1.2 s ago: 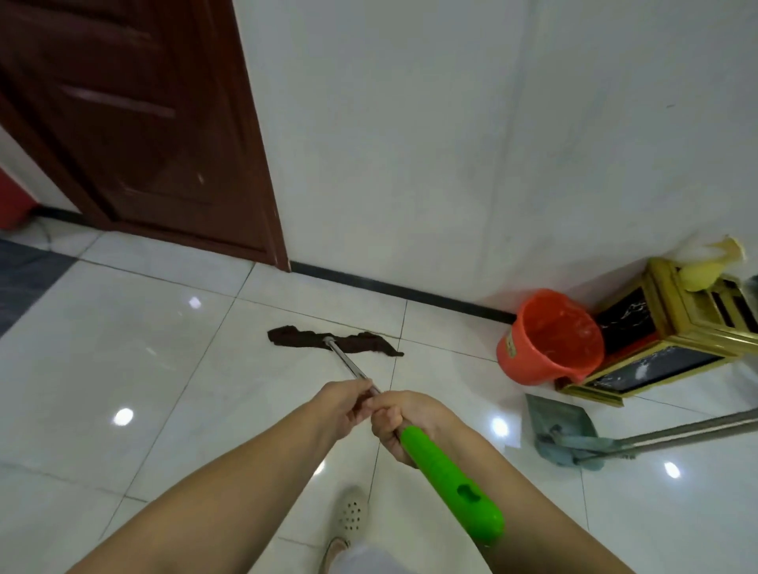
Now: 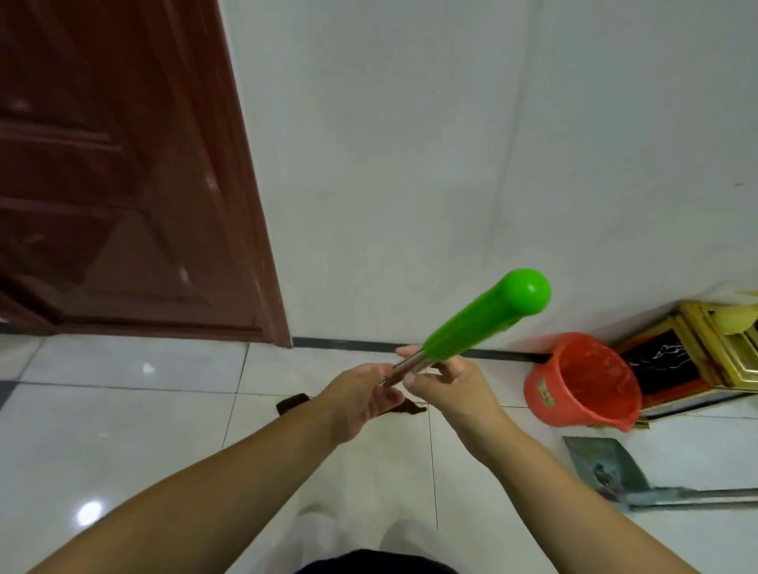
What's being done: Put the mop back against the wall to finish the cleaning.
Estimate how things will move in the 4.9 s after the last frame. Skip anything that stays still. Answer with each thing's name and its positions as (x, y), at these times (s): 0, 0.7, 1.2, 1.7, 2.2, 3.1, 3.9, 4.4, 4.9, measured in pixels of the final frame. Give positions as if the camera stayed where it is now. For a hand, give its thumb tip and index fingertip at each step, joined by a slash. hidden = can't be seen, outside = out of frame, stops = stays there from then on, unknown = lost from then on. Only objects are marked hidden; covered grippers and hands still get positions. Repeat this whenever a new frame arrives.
mop with green grip: (397, 373) (386, 234) (376, 198) (539, 296) stops
teal broom and dustpan set: (687, 498) (687, 498) (687, 498) (687, 498) (687, 498) (687, 498) (687, 498) outside outside
left hand: (389, 376)/(399, 373) (391, 249)/(392, 251) (381, 212)/(383, 218) (370, 209)/(366, 202) (395, 245)/(396, 241) outside outside outside outside
right hand: (402, 384)/(398, 357) (393, 195)/(388, 192) (382, 171)/(378, 173) (395, 189)/(389, 178) (412, 272)/(403, 258) outside outside outside outside

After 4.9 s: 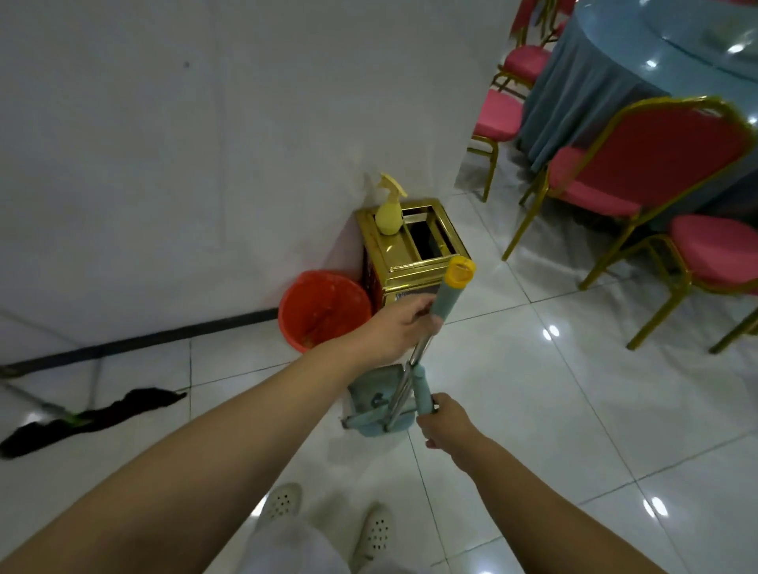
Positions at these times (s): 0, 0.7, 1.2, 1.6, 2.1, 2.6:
teal broom and dustpan set: (412, 365) (262, 331) (136, 285) (129, 270) (120, 242) (140, 254)
left hand: (463, 313)/(447, 316) (230, 249)/(238, 247) (51, 194)/(60, 186) (60, 183)/(64, 177) (92, 164)/(98, 161) (118, 217)/(113, 196)
right hand: (421, 416)/(420, 409) (279, 374)/(273, 360) (171, 289)/(171, 292) (172, 258)/(181, 249) (188, 251)/(190, 241) (230, 262)/(227, 251)

